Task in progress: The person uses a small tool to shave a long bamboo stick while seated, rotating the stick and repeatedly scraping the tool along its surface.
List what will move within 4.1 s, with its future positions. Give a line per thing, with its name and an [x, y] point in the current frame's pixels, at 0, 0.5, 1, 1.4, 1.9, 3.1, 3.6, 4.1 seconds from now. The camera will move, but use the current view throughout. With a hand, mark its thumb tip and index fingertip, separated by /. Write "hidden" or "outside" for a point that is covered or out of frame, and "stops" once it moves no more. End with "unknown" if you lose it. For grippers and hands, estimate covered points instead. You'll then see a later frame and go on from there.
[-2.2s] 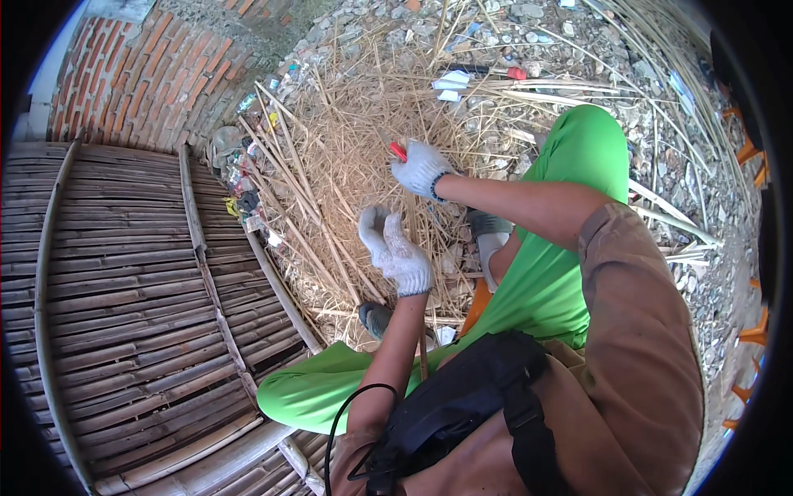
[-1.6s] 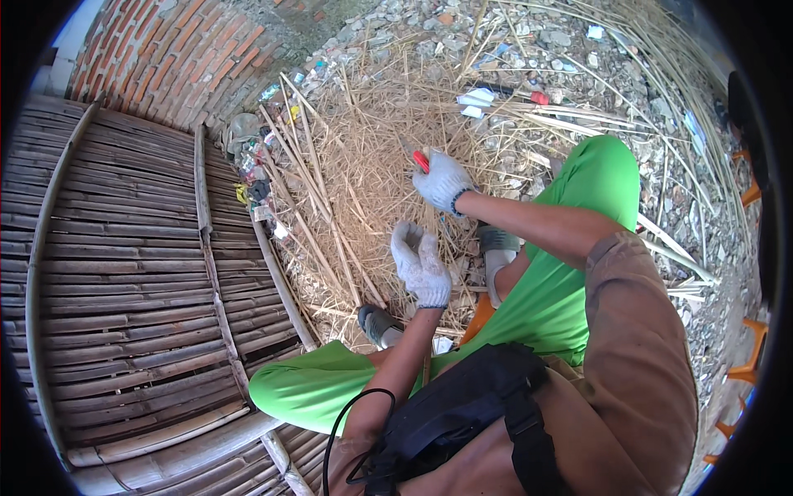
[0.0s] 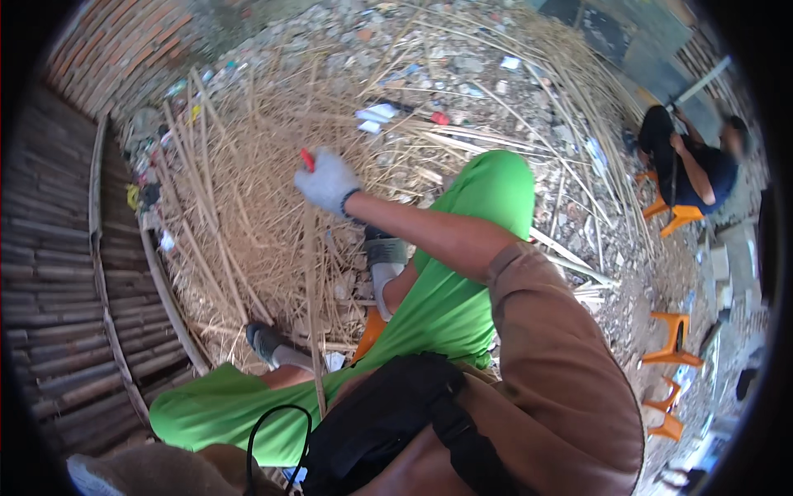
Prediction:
red utility knife: [309, 160] [306, 159] [304, 164] [314, 161] [315, 161] [324, 144] [322, 163] [309, 159]
right hand: [299, 174]/[314, 173] [296, 173]/[312, 172] [297, 177]/[309, 173] [302, 175]/[314, 173] [303, 174]/[316, 172] [303, 157]/[312, 163] [301, 174]/[314, 183] [286, 173]/[304, 182]

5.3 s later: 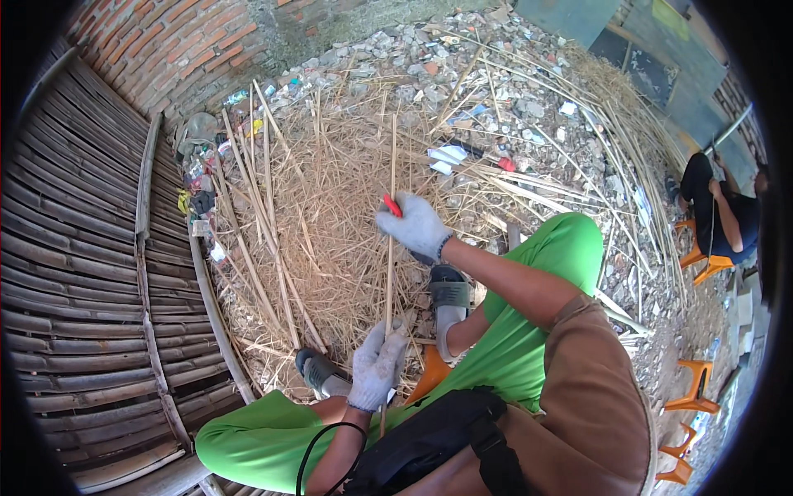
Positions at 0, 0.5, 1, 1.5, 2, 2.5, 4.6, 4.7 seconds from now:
long bamboo stick: [390, 275] [431, 285] [388, 290] [358, 299] [361, 309] [362, 311] [373, 303] [374, 300]
red utility knife: [393, 206] [440, 149] [412, 171] [374, 269] [373, 291] [379, 311] [389, 242] [390, 235]
left hand: [398, 336]/[401, 324] [427, 362]/[432, 351] [383, 332]/[398, 323] [355, 328]/[368, 317] [353, 331]/[362, 320] [353, 334]/[361, 325] [368, 346]/[374, 340] [368, 345]/[375, 339]
right hand: [381, 211]/[393, 216] [425, 160]/[431, 166] [400, 180]/[418, 180] [370, 279]/[380, 268] [370, 303]/[380, 293] [367, 320]/[389, 309] [374, 265]/[394, 264] [373, 254]/[395, 255]

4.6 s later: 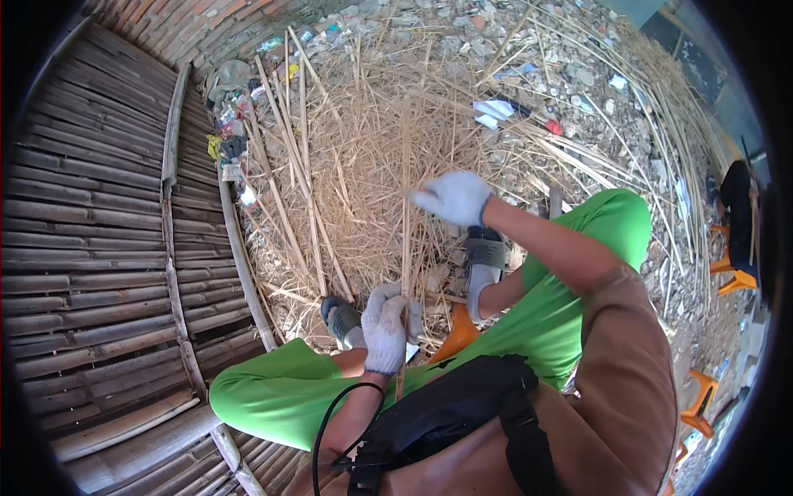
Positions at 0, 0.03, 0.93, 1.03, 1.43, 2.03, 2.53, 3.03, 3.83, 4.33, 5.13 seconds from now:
long bamboo stick: [406, 254] [408, 252] [408, 254] [406, 253] [405, 255] [424, 262] [369, 253] [400, 252] [409, 245] [401, 259] [376, 266]
red utility knife: [428, 192] [429, 185] [427, 194] [425, 192] [428, 192] [474, 113] [444, 113] [415, 164] [427, 156] [409, 178] [388, 205]
left hand: [397, 300]/[404, 294] [397, 299]/[405, 293] [409, 300]/[401, 292] [410, 301]/[402, 293] [408, 305]/[399, 301] [410, 327]/[402, 323] [374, 311]/[384, 310] [392, 308]/[405, 305] [400, 308]/[410, 296] [395, 313]/[406, 294] [377, 287]/[390, 280]
right hand: [411, 215]/[431, 215] [411, 203]/[433, 206] [413, 205]/[428, 206] [413, 205]/[427, 205] [416, 193]/[431, 191] [457, 121]/[464, 123] [441, 114]/[455, 121] [400, 174]/[413, 182] [401, 163]/[414, 176] [392, 194]/[408, 196] [378, 222]/[389, 223]

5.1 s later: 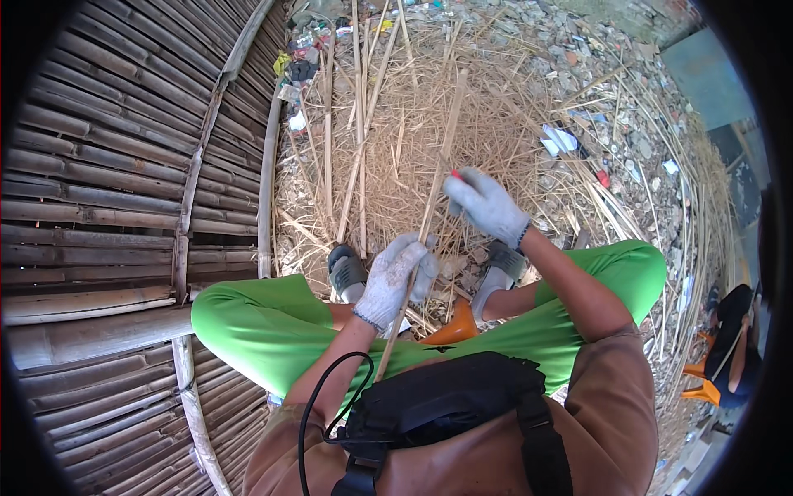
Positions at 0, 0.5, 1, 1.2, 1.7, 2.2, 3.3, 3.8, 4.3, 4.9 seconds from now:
long bamboo stick: [426, 226] [423, 227] [421, 228] [421, 232] [423, 230] [429, 234] [427, 243] [427, 242] [434, 258] [440, 260]
red utility knife: [457, 175] [441, 216] [440, 219] [439, 225] [449, 210] [462, 190] [456, 207] [457, 189] [494, 157] [498, 159]
left hand: [421, 245]/[432, 244] [416, 246]/[427, 244] [417, 255]/[424, 249] [417, 257]/[424, 252] [419, 260]/[426, 271] [420, 267]/[425, 276] [423, 275]/[422, 288] [421, 278]/[422, 286] [427, 289]/[428, 285] [432, 295]/[432, 290]
right hand: [446, 186]/[448, 192] [434, 223]/[448, 221] [430, 228]/[452, 232] [433, 229]/[455, 234] [433, 221]/[460, 229] [448, 195]/[464, 205] [449, 198]/[469, 215] [448, 199]/[469, 212] [475, 165]/[493, 187] [482, 156]/[497, 174]

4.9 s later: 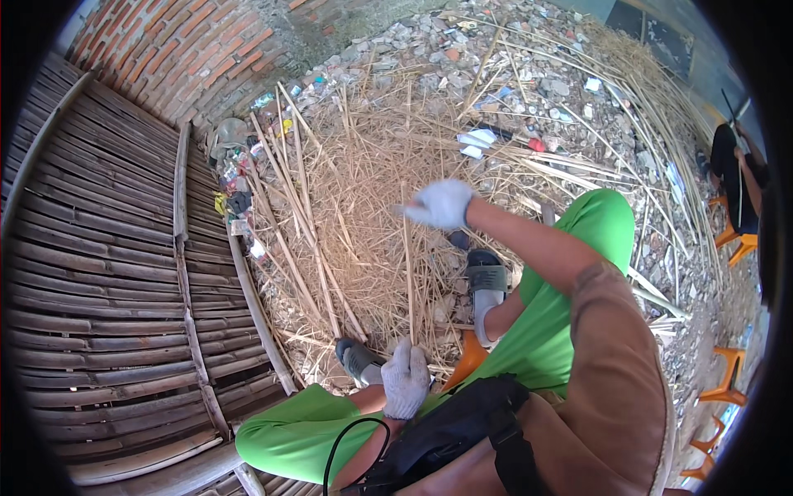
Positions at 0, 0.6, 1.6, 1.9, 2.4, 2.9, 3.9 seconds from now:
long bamboo stick: [411, 319] [423, 309] [404, 308] [405, 310] [407, 307] [414, 312] [412, 283]
red utility knife: [418, 205] [445, 169] [409, 228] [411, 220] [418, 242] [415, 198] [417, 197]
left hand: [419, 352]/[418, 346] [424, 353]/[423, 352] [411, 336]/[417, 332] [415, 342]/[410, 349] [417, 346]/[412, 352] [422, 341]/[419, 346] [411, 337]/[417, 324]
right hand: [401, 212]/[427, 215] [425, 178]/[447, 186] [401, 245]/[423, 243] [399, 241]/[432, 242] [407, 238]/[432, 238] [407, 200]/[420, 214] [397, 209]/[413, 216]

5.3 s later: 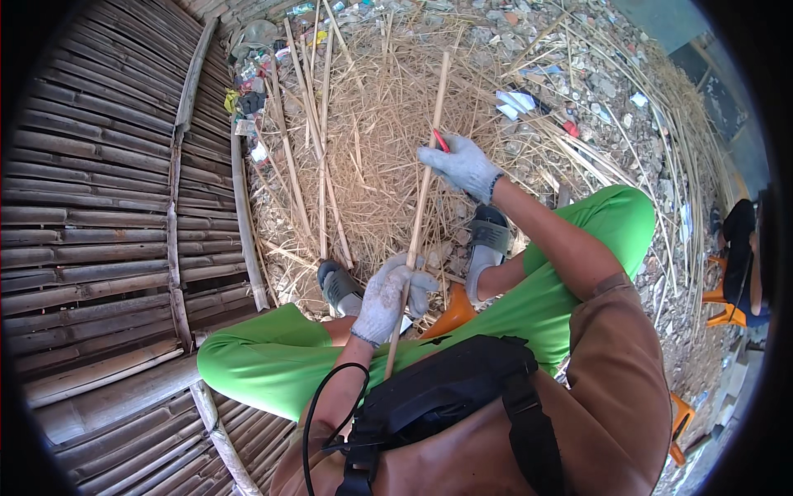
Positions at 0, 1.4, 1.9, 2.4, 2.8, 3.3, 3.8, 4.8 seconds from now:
long bamboo stick: [419, 217] [421, 209] [416, 208] [416, 209] [425, 213] [424, 213] [423, 214] [409, 203]
red utility knife: [442, 144] [445, 142] [443, 142] [445, 132] [449, 138] [448, 136] [451, 136] [416, 173]
left hand: [405, 267]/[419, 261] [412, 269]/[408, 257] [412, 270]/[404, 253] [412, 270]/[404, 253] [413, 269]/[421, 260] [418, 270]/[428, 264] [410, 267]/[412, 256] [404, 239]/[415, 243]
right hand: [419, 151]/[436, 164] [425, 149]/[433, 163] [422, 146]/[436, 163] [428, 136]/[434, 154] [427, 141]/[434, 154] [424, 144]/[433, 153] [423, 144]/[440, 156] [407, 183]/[421, 182]

